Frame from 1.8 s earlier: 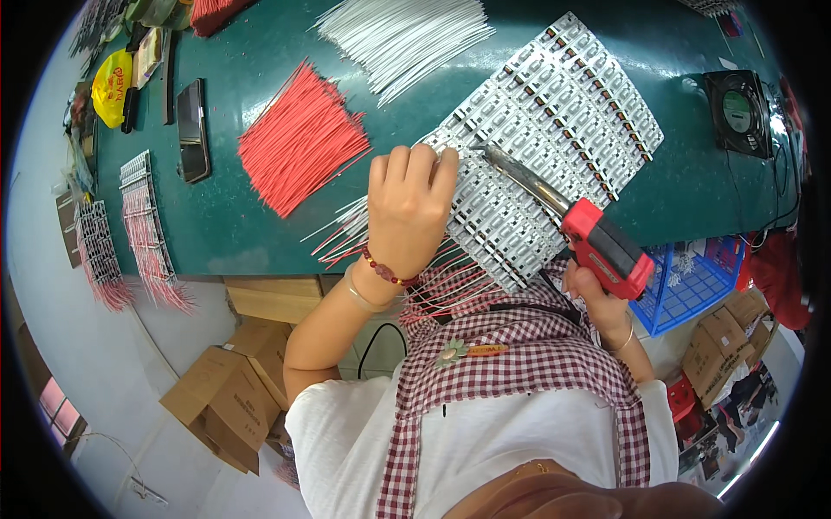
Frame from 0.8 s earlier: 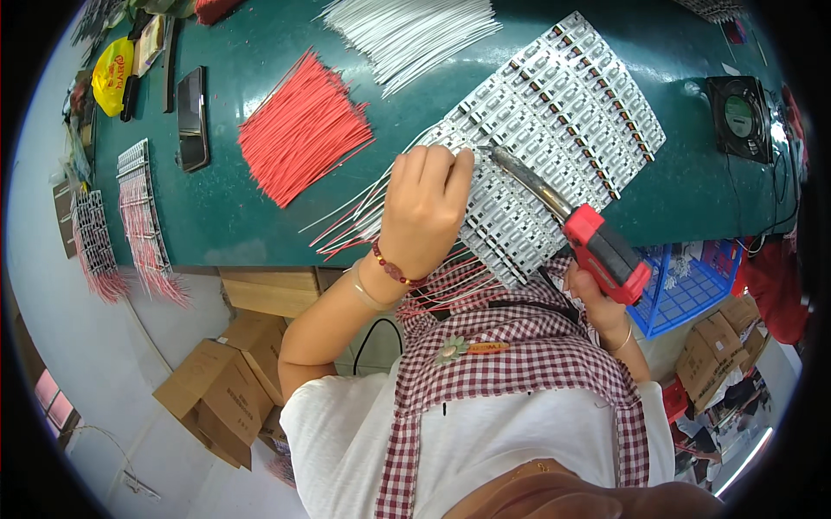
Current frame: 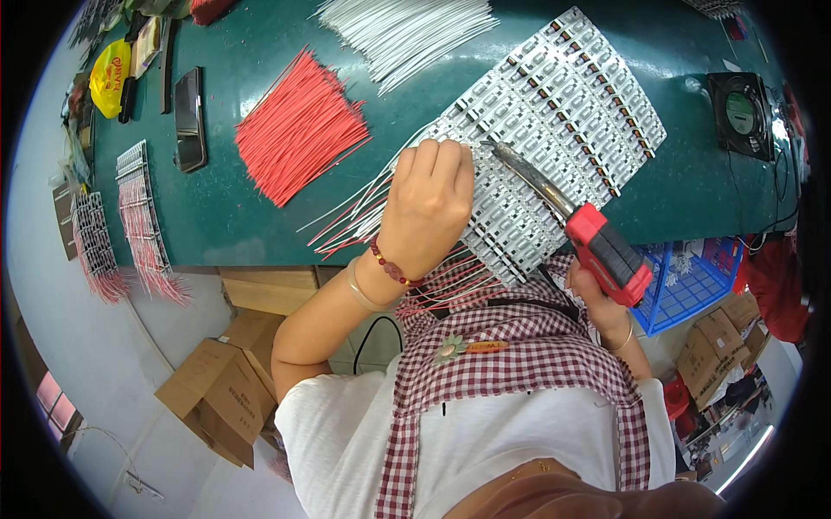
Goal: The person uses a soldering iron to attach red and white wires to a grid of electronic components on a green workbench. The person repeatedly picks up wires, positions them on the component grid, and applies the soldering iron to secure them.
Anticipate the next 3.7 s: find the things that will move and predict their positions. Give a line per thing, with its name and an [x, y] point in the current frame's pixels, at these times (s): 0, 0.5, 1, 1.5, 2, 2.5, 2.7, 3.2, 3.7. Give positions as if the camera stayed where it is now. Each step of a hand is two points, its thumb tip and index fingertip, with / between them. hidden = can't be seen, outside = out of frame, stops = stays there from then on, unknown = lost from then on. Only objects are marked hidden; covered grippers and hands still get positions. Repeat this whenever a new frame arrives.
red and black soldering gun: [584, 226] [576, 225] [567, 221] [623, 230] [780, 201] [653, 223] [593, 213] [587, 223] [576, 221]
left hand: [455, 178]/[466, 148] [453, 180]/[464, 151] [455, 177]/[465, 149] [449, 180]/[458, 156] [439, 160]/[448, 146] [448, 178]/[460, 153] [456, 179]/[466, 152] [463, 179]/[470, 155] [460, 181]/[462, 162]
right hand: [565, 277]/[567, 255] [560, 275]/[563, 253] [555, 274]/[558, 251] [603, 279]/[604, 254] [775, 209]/[766, 206] [645, 269]/[636, 237] [578, 265]/[582, 246] [566, 271]/[572, 254] [559, 273]/[565, 254]

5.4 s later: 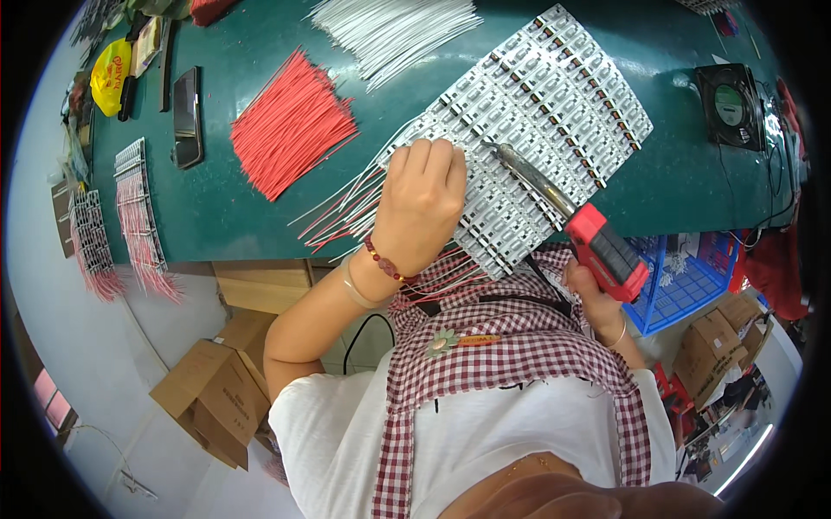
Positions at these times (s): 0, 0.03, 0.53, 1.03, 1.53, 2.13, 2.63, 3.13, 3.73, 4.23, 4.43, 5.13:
red and black soldering gun: [583, 224] [585, 225] [573, 234] [580, 244] [582, 248] [584, 252] [588, 255] [584, 253] [586, 253] [579, 260] [580, 259] [585, 268]
small bunch of white wires: [366, 223] [367, 223] [374, 243] [372, 240] [382, 251] [383, 239] [383, 236] [384, 236] [389, 256] [390, 254] [391, 253] [396, 265]
left hand: [449, 178]/[459, 151] [449, 177]/[458, 151] [456, 189]/[469, 161] [456, 189]/[469, 161] [462, 197]/[479, 173] [466, 196]/[477, 172] [465, 197]/[477, 171] [464, 196]/[476, 170] [468, 200]/[482, 186] [471, 195]/[481, 186] [471, 195]/[481, 189] [483, 202]/[489, 197]
right hand: [562, 275]/[565, 255] [562, 275]/[565, 256] [555, 282]/[559, 264] [559, 289]/[562, 272] [561, 291]/[563, 275] [561, 294]/[564, 278] [562, 295]/[565, 280] [560, 293]/[564, 274] [563, 296]/[565, 283] [560, 298]/[565, 284] [561, 298]/[565, 283] [565, 304]/[569, 291]

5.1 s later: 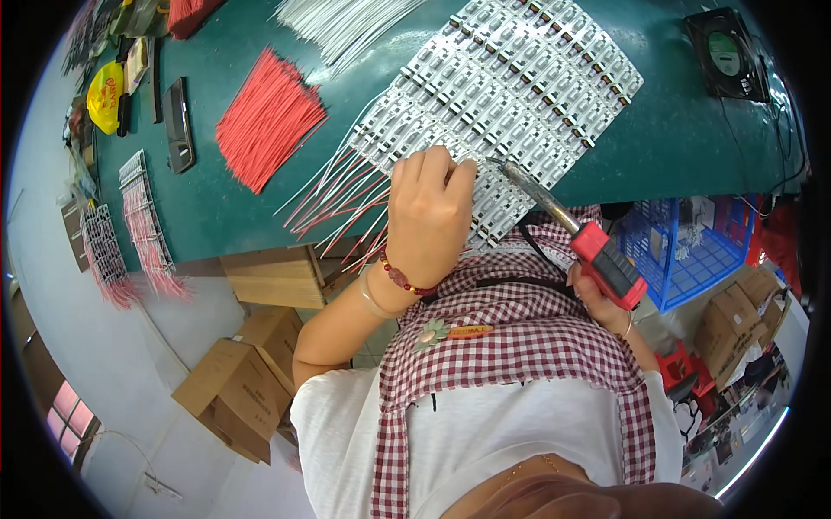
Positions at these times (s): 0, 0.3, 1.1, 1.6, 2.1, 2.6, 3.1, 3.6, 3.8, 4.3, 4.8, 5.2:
red and black soldering gun: [588, 241] [583, 242] [587, 239] [593, 242] [579, 242] [578, 242] [612, 241] [646, 211] [654, 202] [676, 205] stops
small bunch of white wires: [378, 247] [379, 241] [381, 239] [381, 226] [387, 216] [387, 215] hidden hidden hidden hidden hidden hidden
left hand: [464, 176]/[469, 169] [466, 175]/[471, 170] [460, 179]/[468, 172] [469, 170]/[469, 170] [474, 168]/[470, 166] [477, 167]/[471, 164] [478, 167]/[472, 166] [344, 89]/[332, 77] [282, 77]/[277, 67] outside outside outside
right hand: [569, 280]/[572, 267] [568, 279]/[572, 265] [567, 279]/[571, 262] [572, 281]/[574, 268] [566, 280]/[569, 268] [566, 281]/[568, 268] [594, 281]/[583, 271] [627, 257]/[619, 213] [637, 250]/[627, 207] [656, 249]/[645, 205] [656, 242]/[643, 201] [651, 244]/[641, 201]

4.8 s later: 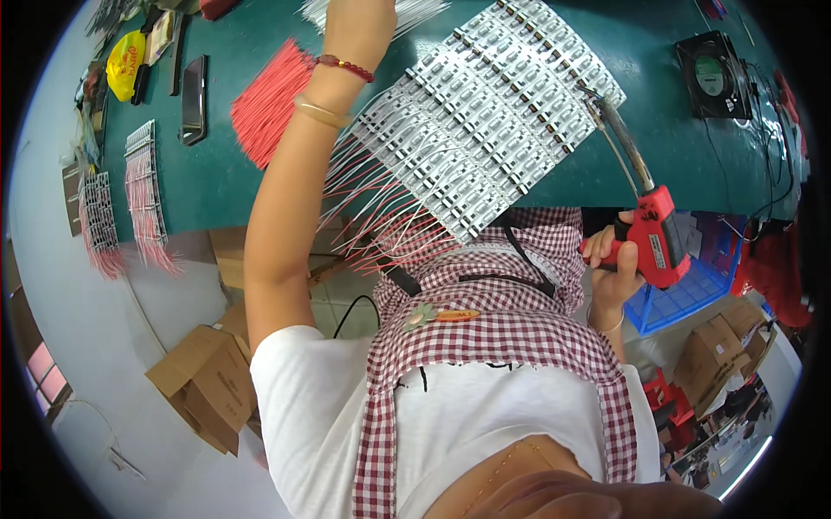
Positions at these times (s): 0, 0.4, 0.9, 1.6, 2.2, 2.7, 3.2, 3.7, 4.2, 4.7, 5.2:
red and black soldering gun: [653, 206] [651, 205] [647, 202] [626, 228] [581, 246] [580, 249] [571, 254] [570, 260] [587, 253] [589, 244] [584, 254]
small bunch of white wires: hidden hidden [355, 23] [340, 214] [390, 224] [387, 226] [390, 224] [389, 223] [380, 230] [368, 241] [401, 220]
left hand: outside [392, 2]/[386, 5] outside [451, 146]/[453, 133] [466, 193]/[480, 181] [459, 194]/[474, 183] [458, 195]/[481, 177] [458, 196]/[480, 177] [445, 203]/[461, 185] [442, 211]/[447, 204] [472, 194]/[485, 186]
right hand: [633, 244]/[622, 208] [628, 246]/[620, 208] [627, 238]/[619, 207] [614, 275]/[600, 231] [565, 286]/[560, 266] [563, 287]/[561, 276] [553, 289]/[556, 280] [554, 293]/[556, 280] [564, 285]/[562, 280] [575, 284]/[567, 267] [567, 291]/[563, 285]

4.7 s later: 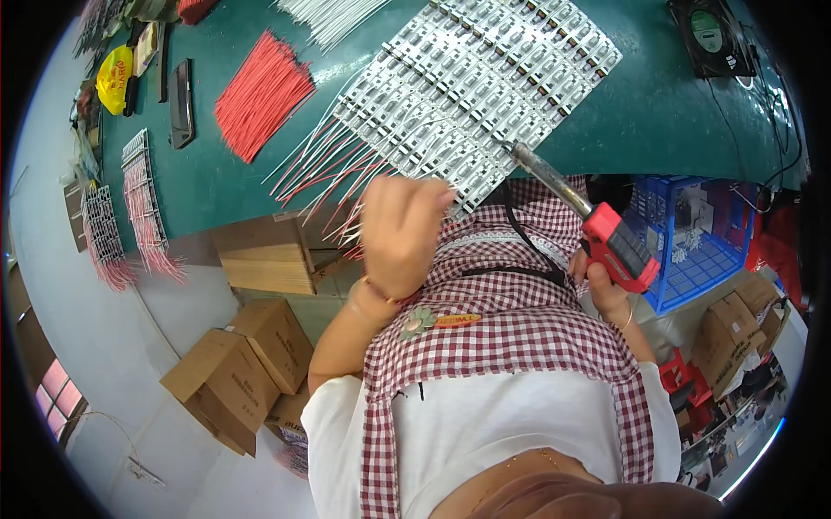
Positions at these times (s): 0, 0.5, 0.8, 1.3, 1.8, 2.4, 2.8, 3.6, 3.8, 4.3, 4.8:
red and black soldering gun: [600, 223] [595, 234] [589, 238] [590, 243] [578, 240] [596, 246] [583, 250] [626, 228] [647, 170] [657, 137] [651, 136]
small bunch of white wires: [357, 231] [393, 207] [391, 203] [392, 204] [390, 206] [391, 212] [398, 216] hidden hidden hidden hidden
left hand: [435, 195]/[438, 187] [468, 175]/[480, 164] [466, 175]/[482, 166] [469, 176]/[481, 167] [464, 175]/[478, 165] [467, 177]/[480, 168] [478, 177]/[485, 172] [389, 220]/[387, 210] [324, 100]/[318, 95] [268, 34]/[261, 23] [266, 56]/[270, 53]
right hand: [587, 268]/[577, 249] [578, 276]/[574, 268] [571, 278]/[570, 266] [568, 283]/[571, 269] [562, 280]/[565, 265] [573, 280]/[572, 271] [565, 281]/[568, 272] [611, 268]/[597, 242] [640, 220]/[625, 184] [657, 184]/[631, 157] [648, 186]/[624, 156]

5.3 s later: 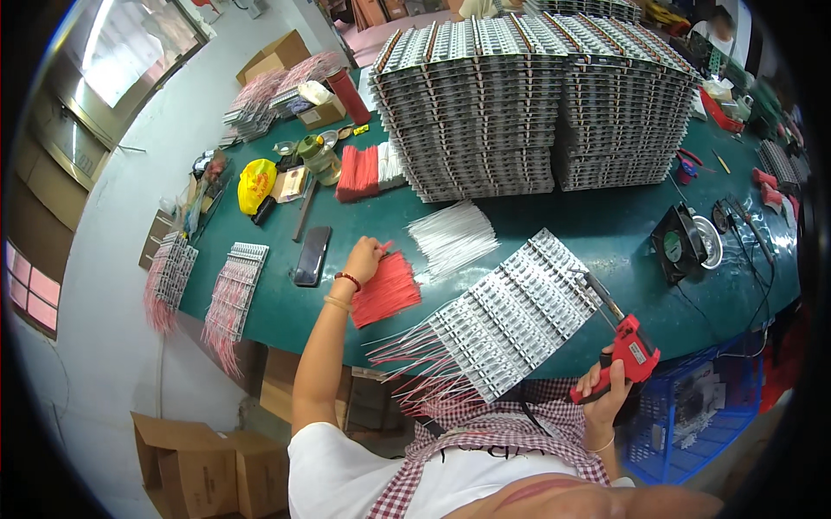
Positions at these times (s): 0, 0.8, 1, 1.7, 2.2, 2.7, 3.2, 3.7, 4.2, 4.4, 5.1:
red and black soldering gun: [626, 330] [634, 332] [631, 328] [632, 320] [579, 306] [562, 319] [550, 324] [555, 320] [566, 314] [546, 321] [540, 337]
small bunch of red wires: [384, 248] [428, 272] [432, 277] [441, 258] [528, 362] [529, 365] [521, 369] [521, 378] [418, 326] [429, 322] [431, 327]
left hand: [377, 251]/[377, 249] [419, 256]/[426, 251] [422, 259]/[432, 255] [437, 258]/[444, 250] [527, 366]/[531, 361] [527, 369]/[531, 364] [519, 368]/[522, 368] [515, 380]/[518, 376] [441, 320]/[447, 310] [452, 317]/[460, 304] [453, 319]/[461, 304]
right hand: [621, 359]/[609, 349] [628, 361]/[613, 349] [630, 357]/[613, 346] [630, 346]/[612, 334] [539, 359]/[560, 327] [533, 368]/[543, 357] [526, 371]/[534, 359] [532, 374]/[539, 345] [559, 350]/[559, 339] [542, 357]/[543, 358] [530, 373]/[539, 362]

